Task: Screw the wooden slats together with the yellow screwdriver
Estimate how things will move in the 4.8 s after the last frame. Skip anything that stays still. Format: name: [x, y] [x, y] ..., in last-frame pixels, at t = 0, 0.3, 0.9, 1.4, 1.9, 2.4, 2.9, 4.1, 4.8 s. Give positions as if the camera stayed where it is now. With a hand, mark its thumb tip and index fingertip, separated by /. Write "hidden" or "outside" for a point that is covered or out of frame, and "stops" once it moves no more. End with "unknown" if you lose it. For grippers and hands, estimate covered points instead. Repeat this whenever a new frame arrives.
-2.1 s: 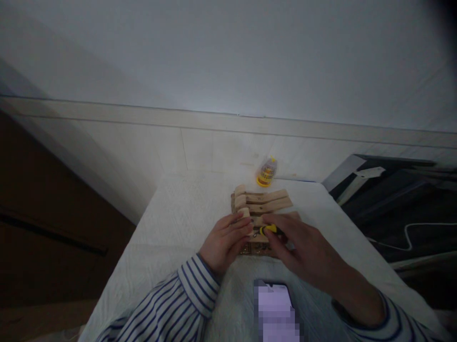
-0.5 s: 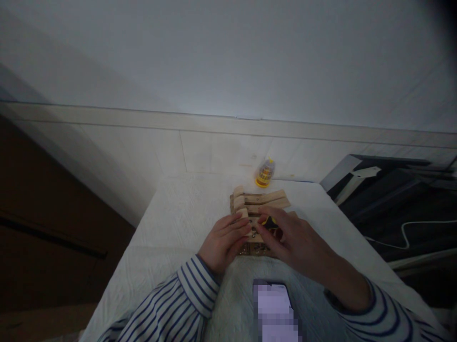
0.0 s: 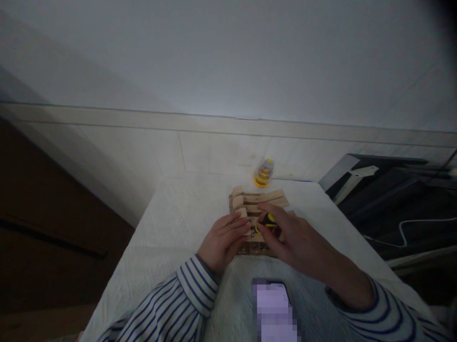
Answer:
right hand: [263, 228]/[253, 210] [262, 228]/[255, 209] [260, 226]/[259, 202] [259, 223]/[262, 212] [264, 224]/[260, 199] [268, 228]/[257, 204] [265, 228]/[260, 209] [266, 236]/[256, 214] [267, 231]/[261, 207]

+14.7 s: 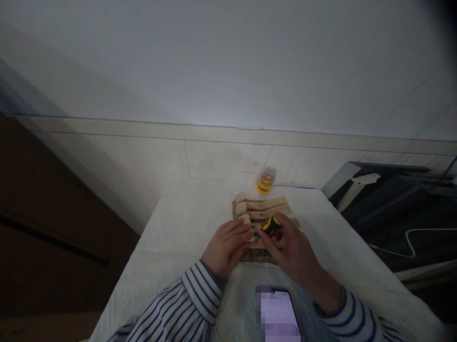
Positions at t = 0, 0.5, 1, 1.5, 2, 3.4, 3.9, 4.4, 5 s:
left hand: [249, 245]/[256, 234] [248, 245]/[256, 234] [248, 245]/[256, 234] [249, 245]/[256, 234] [249, 245]/[256, 234] [256, 246]/[258, 230] [267, 234]/[269, 222] [270, 231]/[260, 233] [268, 230]/[265, 231]
right hand: [262, 235]/[269, 213] [266, 240]/[270, 212] [263, 236]/[266, 215] [262, 235]/[267, 213] [270, 237]/[268, 215] [264, 238]/[263, 214] [274, 236]/[267, 212] [279, 229]/[265, 214] [277, 221]/[269, 219]

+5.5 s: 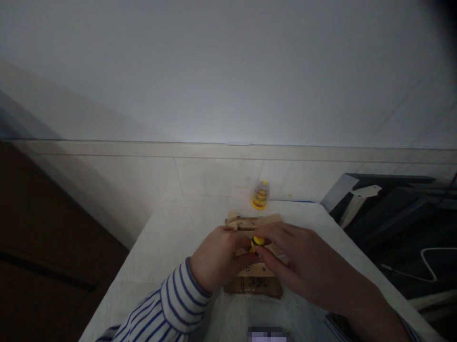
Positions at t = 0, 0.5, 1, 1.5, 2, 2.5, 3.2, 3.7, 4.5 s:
left hand: [260, 258]/[262, 258] [260, 257]/[262, 258] [259, 259]/[252, 258] [258, 260]/[256, 262] [259, 263]/[257, 263] [259, 260]/[258, 260] [260, 263]/[259, 263] [260, 262]/[260, 263] [259, 258]/[258, 257]
right hand: [262, 250]/[256, 248] [261, 250]/[249, 239] [260, 255]/[245, 246] [257, 256]/[247, 246] [256, 257]/[250, 249] [255, 256]/[248, 239] [262, 256]/[248, 242] stops

